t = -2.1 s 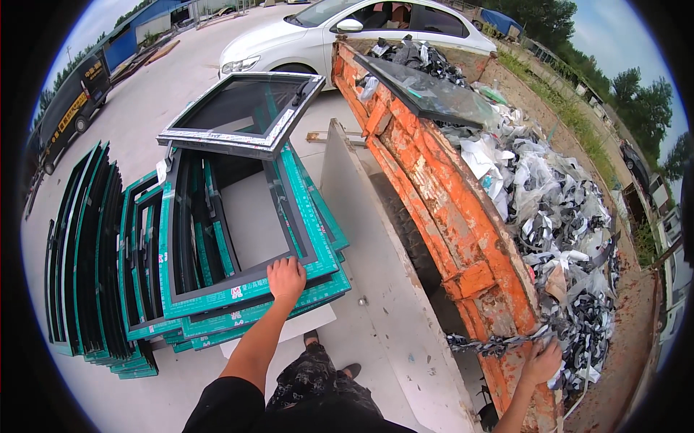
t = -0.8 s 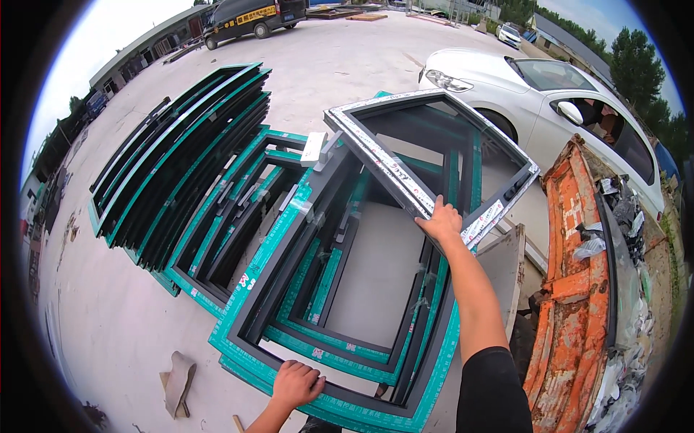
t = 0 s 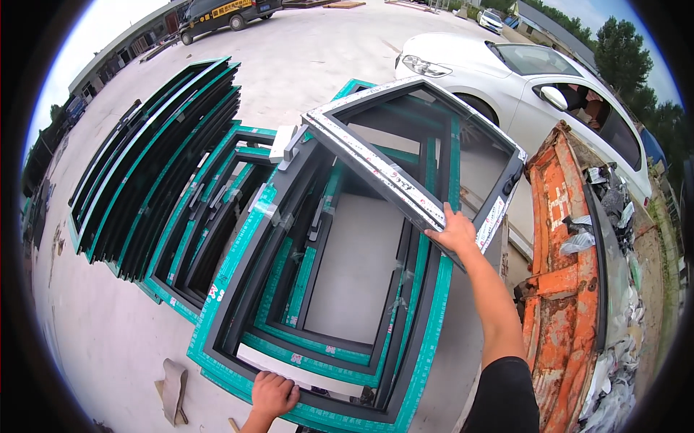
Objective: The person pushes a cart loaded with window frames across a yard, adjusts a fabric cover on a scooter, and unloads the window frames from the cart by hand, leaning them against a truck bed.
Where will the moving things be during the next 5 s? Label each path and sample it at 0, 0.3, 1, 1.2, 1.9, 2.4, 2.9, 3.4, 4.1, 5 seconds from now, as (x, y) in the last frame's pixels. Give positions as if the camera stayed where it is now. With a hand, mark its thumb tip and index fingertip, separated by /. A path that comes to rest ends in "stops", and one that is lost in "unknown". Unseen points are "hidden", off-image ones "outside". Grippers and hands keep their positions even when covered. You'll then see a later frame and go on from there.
window screen with white-taped frame: (423, 157) (423, 157) (516, 151) stops
left hand: (296, 388)/(289, 390) (287, 387)/(282, 387) (286, 367)/(281, 369) (309, 357)/(300, 362) outside (218, 419)/(219, 419) (196, 409)/(199, 412) (125, 345)/(129, 348) (135, 321)/(138, 323) (166, 168)/(167, 170)
right hand: (428, 235)/(449, 203) (439, 235)/(457, 203) (395, 311)/(403, 290) (387, 354)/(395, 337) (297, 390)/(292, 381) (354, 353)/(360, 350) (207, 315)/(211, 314) (211, 316)/(216, 317) (158, 236)/(161, 240) (214, 187)/(213, 191)

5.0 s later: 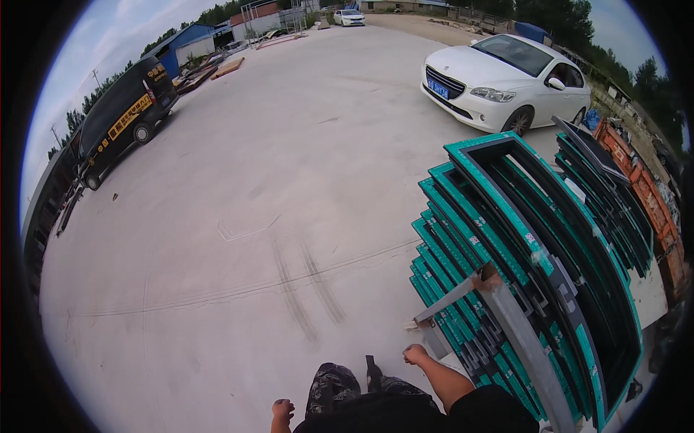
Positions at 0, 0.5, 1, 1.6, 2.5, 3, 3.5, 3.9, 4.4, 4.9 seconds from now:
window screen with white-taped frame: (591, 146) (591, 146) (591, 146) (591, 146) (591, 146) (585, 154) (583, 151) (579, 144) (581, 120) (596, 101)
left hand: (288, 401)/(289, 401) (244, 276)/(245, 276) (289, 232)/(292, 235) (406, 116)/(407, 118) (510, 123)/(508, 127) (540, 136)/(534, 140) (534, 132)/(533, 140) (529, 134)/(528, 140) (531, 117)/(533, 121) (548, 92)/(553, 97)
right hand: (402, 354)/(403, 357) (364, 287)/(364, 291) (352, 163)/(352, 166) (459, 185)/(457, 188) (563, 165)/(564, 168) (601, 222)/(601, 231) (606, 229)/(592, 242) (610, 216)/(598, 231) (621, 176)/(613, 194) (631, 167)/(630, 185)

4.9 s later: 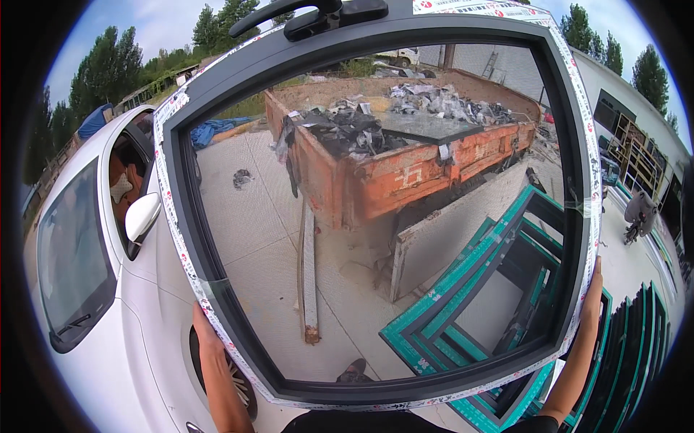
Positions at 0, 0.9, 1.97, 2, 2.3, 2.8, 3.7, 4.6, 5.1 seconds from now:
window screen with white-taped frame: (380, 206) (366, 102) (372, 147) (376, 147) (360, 161) (351, 166) (355, 175) (333, 159) (337, 157)
left hand: (200, 299)/(216, 292) (194, 113)/(206, 108) (256, 174)/(264, 175) (255, 176)/(263, 177) (241, 171)/(250, 175) (238, 151)/(246, 158) (234, 177)/(247, 187) (216, 153)/(228, 161) (219, 154)/(230, 161)
right hand: (602, 257)/(586, 258) (619, 158)/(613, 163) (506, 122)/(520, 154) (503, 126)/(519, 158) (476, 152)/(486, 183) (476, 167)/(486, 196) (502, 260)/(496, 259) (469, 175)/(461, 189) (467, 189)/(459, 213)

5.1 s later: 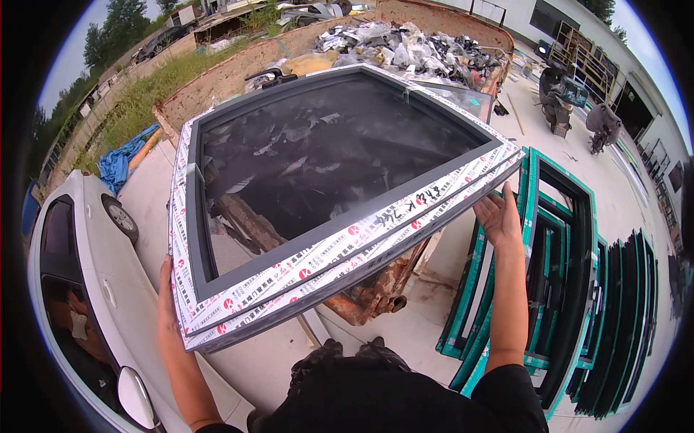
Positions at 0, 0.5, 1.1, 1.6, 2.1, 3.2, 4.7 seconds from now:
window screen with white-taped frame: (325, 168) (318, 156) (457, 195) stops
left hand: (171, 255)/(190, 252) (175, 251)/(195, 250) (311, 305)/(319, 313) (490, 375)/(487, 371) (570, 412)/(570, 408) (611, 414)/(609, 412) (644, 300)/(642, 300)
right hand: (507, 182)/(486, 194) (496, 271)/(483, 270) (485, 386)/(478, 381) unknown

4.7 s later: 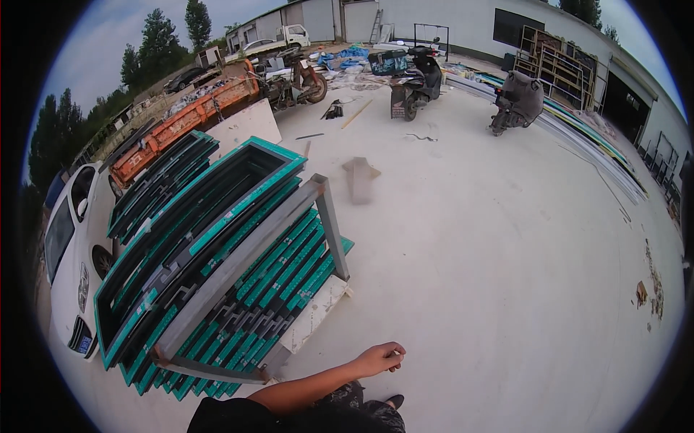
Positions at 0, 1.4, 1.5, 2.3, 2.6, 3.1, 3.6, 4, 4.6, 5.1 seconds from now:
long teal-taped window frame: (190, 233) (190, 233) (190, 233) (247, 275) (253, 265) (260, 257) (278, 240) (296, 212) (298, 220) (294, 235)
left hand: (400, 358)/(403, 356) (336, 191)/(325, 194) (313, 204)/(301, 209) (364, 261)/(381, 285) (373, 248)/(391, 271) (377, 233)/(394, 247) (395, 208)/(412, 224) (416, 186)/(432, 196) (416, 191)/(433, 201) (384, 257)/(386, 267)
right hand: outside (453, 164)/(453, 165) (420, 148)/(419, 150) (290, 199)/(267, 201) (298, 193)/(273, 195) (302, 181)/(278, 183) (321, 164)/(296, 164) (339, 151)/(314, 153) (344, 145)/(320, 147) (342, 142)/(318, 144)

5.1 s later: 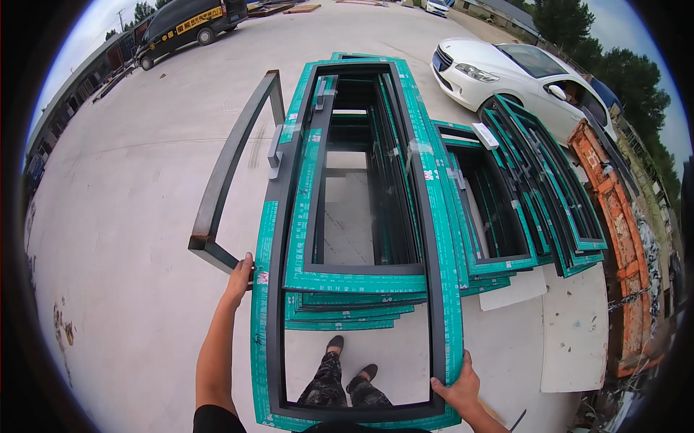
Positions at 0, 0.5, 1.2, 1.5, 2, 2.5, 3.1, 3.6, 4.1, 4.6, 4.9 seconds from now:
long teal-taped window frame: (352, 222) (351, 205) (347, 192) (401, 146) (614, 209) (659, 302) (659, 309) (646, 332) (639, 332) (633, 325) (619, 333)
left hand: (243, 256)/(254, 266) (271, 215)/(273, 234) (239, 212)/(255, 226) (202, 159)/(236, 169) unknown
right hand: (433, 383)/(467, 353) (421, 208)/(456, 192) (433, 180)/(462, 170) (526, 136)/(553, 129) unknown

